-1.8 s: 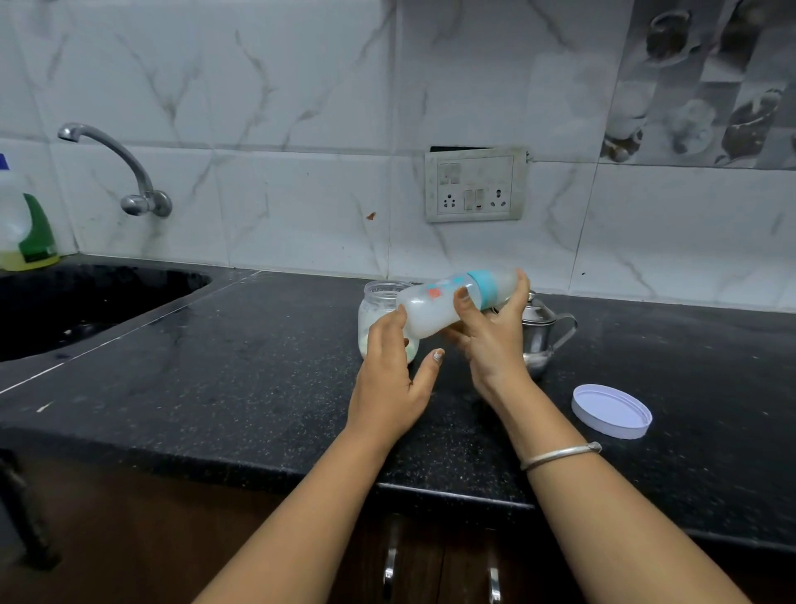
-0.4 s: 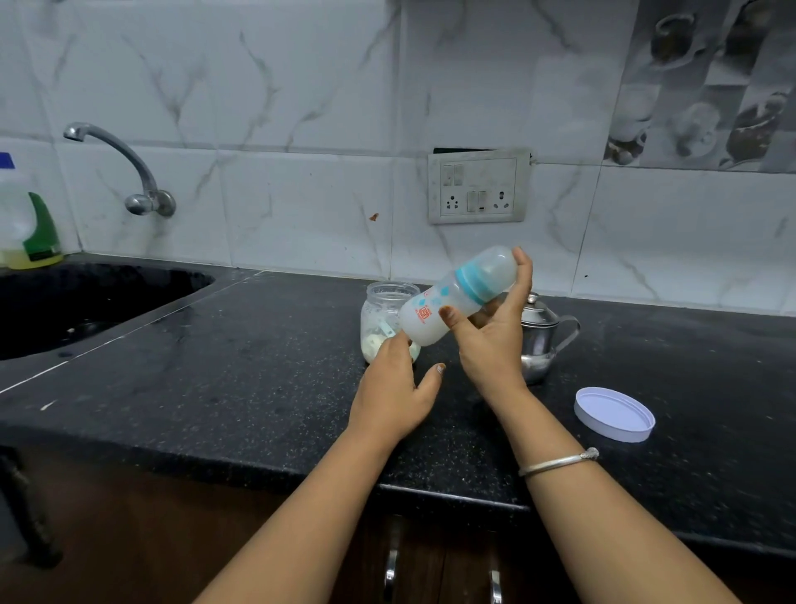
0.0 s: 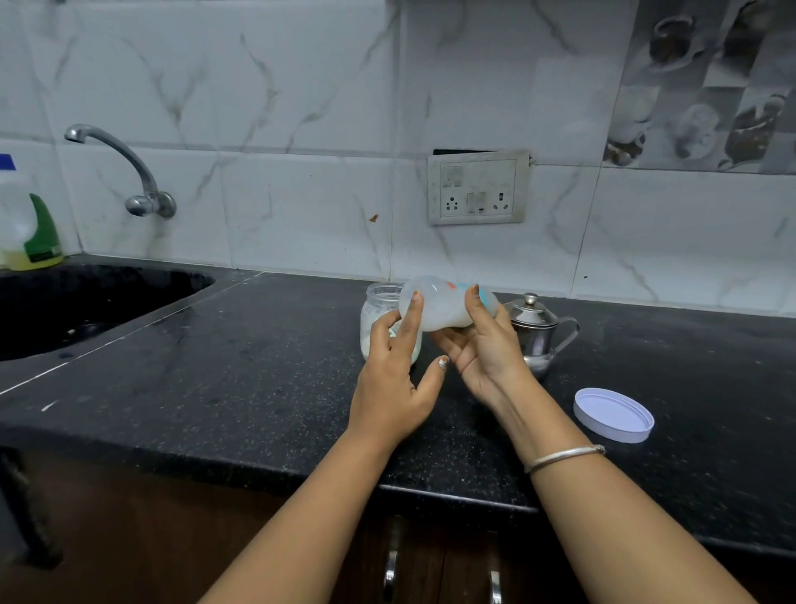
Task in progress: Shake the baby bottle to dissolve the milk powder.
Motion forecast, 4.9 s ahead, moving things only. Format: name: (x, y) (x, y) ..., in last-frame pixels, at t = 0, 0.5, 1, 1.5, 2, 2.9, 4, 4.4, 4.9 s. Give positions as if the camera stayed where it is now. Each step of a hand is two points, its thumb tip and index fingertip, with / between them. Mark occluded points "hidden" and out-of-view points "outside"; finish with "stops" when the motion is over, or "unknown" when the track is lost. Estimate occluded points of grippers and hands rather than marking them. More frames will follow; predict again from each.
left hand: (444, 360)/(419, 290) (442, 363)/(410, 334) (451, 367)/(421, 291) (442, 364)/(411, 328) (451, 366)/(425, 295) (454, 363)/(428, 302) (418, 341)/(393, 296) (423, 353)/(394, 311) (422, 344)/(395, 295)
right hand: (467, 287)/(458, 286) (441, 313)/(507, 251) (468, 290)/(476, 289) (443, 313)/(508, 253) (475, 287)/(486, 287) (469, 295)/(485, 286) (452, 296)/(456, 293) (442, 303)/(507, 257) (464, 296)/(468, 290)

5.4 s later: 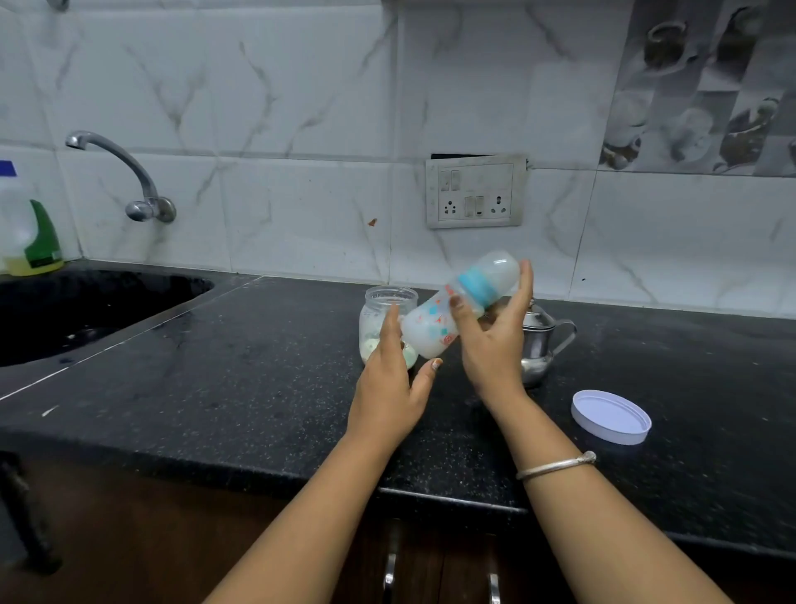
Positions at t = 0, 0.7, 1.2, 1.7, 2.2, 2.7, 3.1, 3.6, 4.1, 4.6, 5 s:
left hand: (435, 360)/(397, 302) (444, 359)/(419, 297) (446, 370)/(405, 319) (454, 369)/(429, 292) (451, 371)/(414, 315) (459, 374)/(422, 297) (459, 374)/(421, 312) (465, 382)/(423, 301) (462, 377)/(430, 301) (463, 381)/(422, 319) (465, 384)/(432, 301)
right hand: (456, 294)/(521, 260) (479, 291)/(461, 292) (451, 294)/(518, 253) (477, 291)/(466, 291) (467, 287)/(524, 263) (482, 289)/(478, 287) (470, 291)/(521, 270) (476, 289)/(483, 285) (485, 287)/(491, 283) (462, 296)/(506, 269) (484, 287)/(478, 287)

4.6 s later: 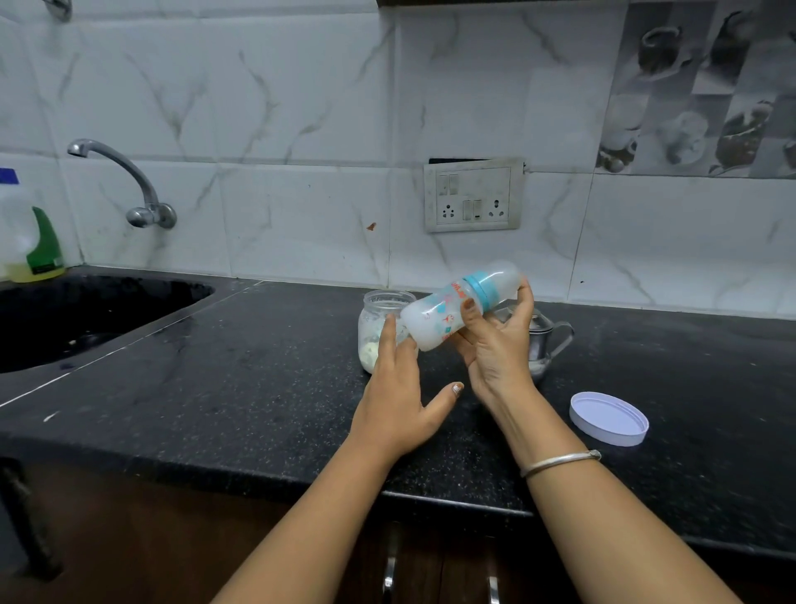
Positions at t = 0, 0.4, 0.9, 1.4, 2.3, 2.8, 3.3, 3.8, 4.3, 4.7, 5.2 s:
left hand: (461, 384)/(420, 323) (463, 387)/(430, 305) (456, 382)/(427, 334) (461, 385)/(425, 306) (463, 385)/(429, 307) (457, 382)/(424, 339) (465, 387)/(439, 306) (466, 387)/(427, 319) (467, 388)/(425, 304) (462, 381)/(420, 316) (464, 380)/(417, 300)
right hand: (459, 300)/(503, 272) (481, 290)/(476, 290) (456, 302)/(509, 266) (481, 290)/(484, 285) (479, 294)/(479, 292) (450, 307)/(502, 269) (481, 294)/(471, 292) (467, 300)/(507, 277) (478, 294)/(474, 292) (464, 300)/(512, 274) (473, 297)/(469, 297)

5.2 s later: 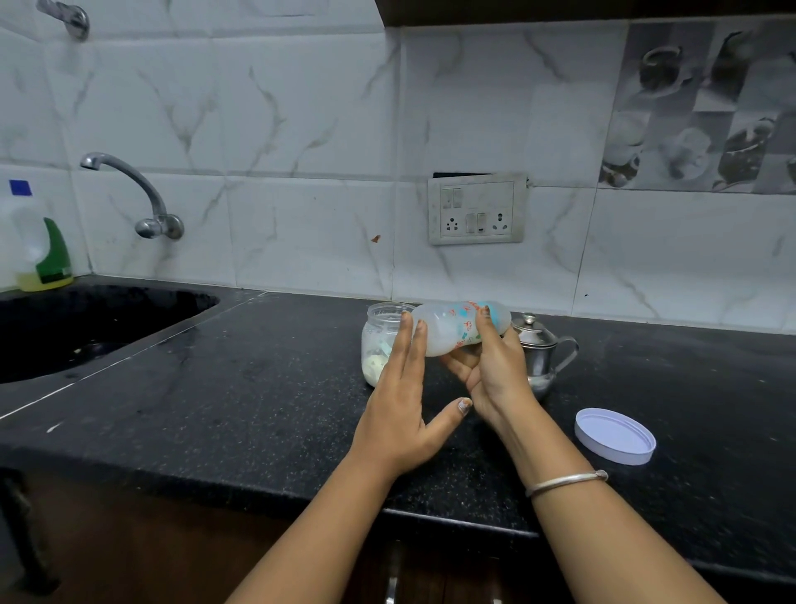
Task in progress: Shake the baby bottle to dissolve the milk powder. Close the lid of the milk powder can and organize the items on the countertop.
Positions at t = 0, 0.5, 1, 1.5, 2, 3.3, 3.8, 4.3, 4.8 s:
baby bottle with blue collar: (459, 326) (466, 324) (449, 339) (441, 363) stops
lavender jar lid: (614, 436) (614, 436) (614, 436) (614, 436) (614, 436) (446, 287) (401, 269) (392, 301) (390, 303)
left hand: (467, 396)/(420, 315) (468, 394)/(408, 317) (451, 385)/(403, 323) (441, 403)/(422, 334) (488, 400)/(477, 357) (458, 329)/(424, 257) (386, 287)/(385, 262) (400, 333)/(384, 289) (401, 321)/(377, 285)
right hand: (476, 312)/(473, 311) (472, 310)/(507, 291) (439, 330)/(485, 279) (418, 362)/(451, 304) (505, 365)/(514, 341) (424, 290)/(429, 241) (400, 277)/(421, 266) (407, 315)/(401, 295) (404, 317)/(395, 297)

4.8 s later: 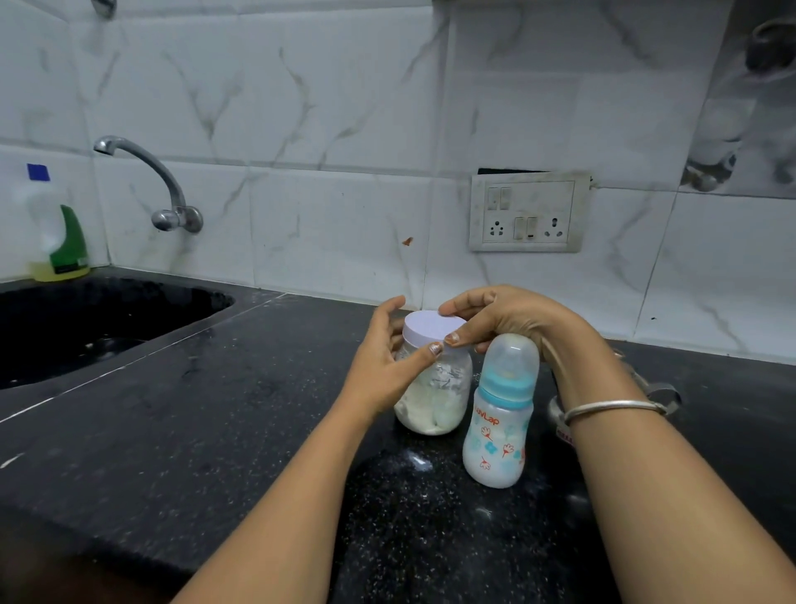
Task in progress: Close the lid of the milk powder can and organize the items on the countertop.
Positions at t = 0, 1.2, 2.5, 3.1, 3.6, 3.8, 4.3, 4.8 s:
left hand: (446, 352)/(414, 301) (441, 349)/(414, 324) (421, 340)/(403, 330) (424, 340)/(400, 329) (442, 341)/(405, 329) (451, 355)/(408, 335) (452, 348)/(405, 334) (449, 352)/(416, 328)
right hand: (447, 344)/(435, 317) (447, 377)/(433, 334) (456, 380)/(443, 334) (452, 381)/(448, 342) (454, 378)/(433, 334) (453, 378)/(437, 339) (462, 362)/(430, 334) (457, 362)/(434, 332)

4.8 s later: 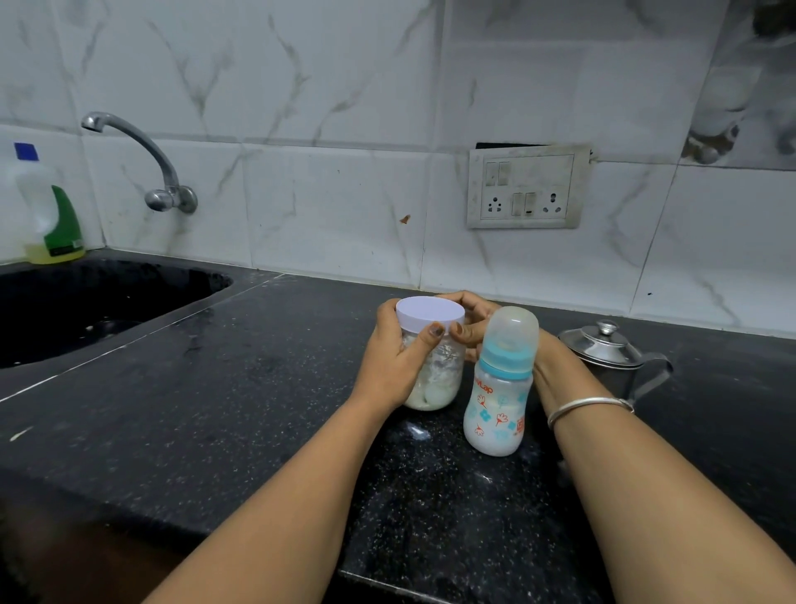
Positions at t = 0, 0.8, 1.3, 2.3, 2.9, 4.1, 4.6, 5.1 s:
baby bottle with blue collar: (501, 381) (501, 381) (526, 393) (524, 389) (544, 354) (531, 357) (688, 385) (717, 389)
left hand: (446, 325)/(414, 303) (455, 356)/(399, 287) (537, 382)/(508, 330) (546, 432)/(512, 366) (549, 414)/(480, 327) (524, 387)/(497, 349) (663, 440)/(638, 386) (726, 472)/(690, 397)
right hand: (454, 333)/(431, 306) (435, 329)/(423, 306) (568, 271)/(489, 298) (510, 377)/(516, 333) (560, 327)/(566, 309) (513, 358)/(570, 272) (664, 381)/(723, 309) (691, 383)/(735, 328)

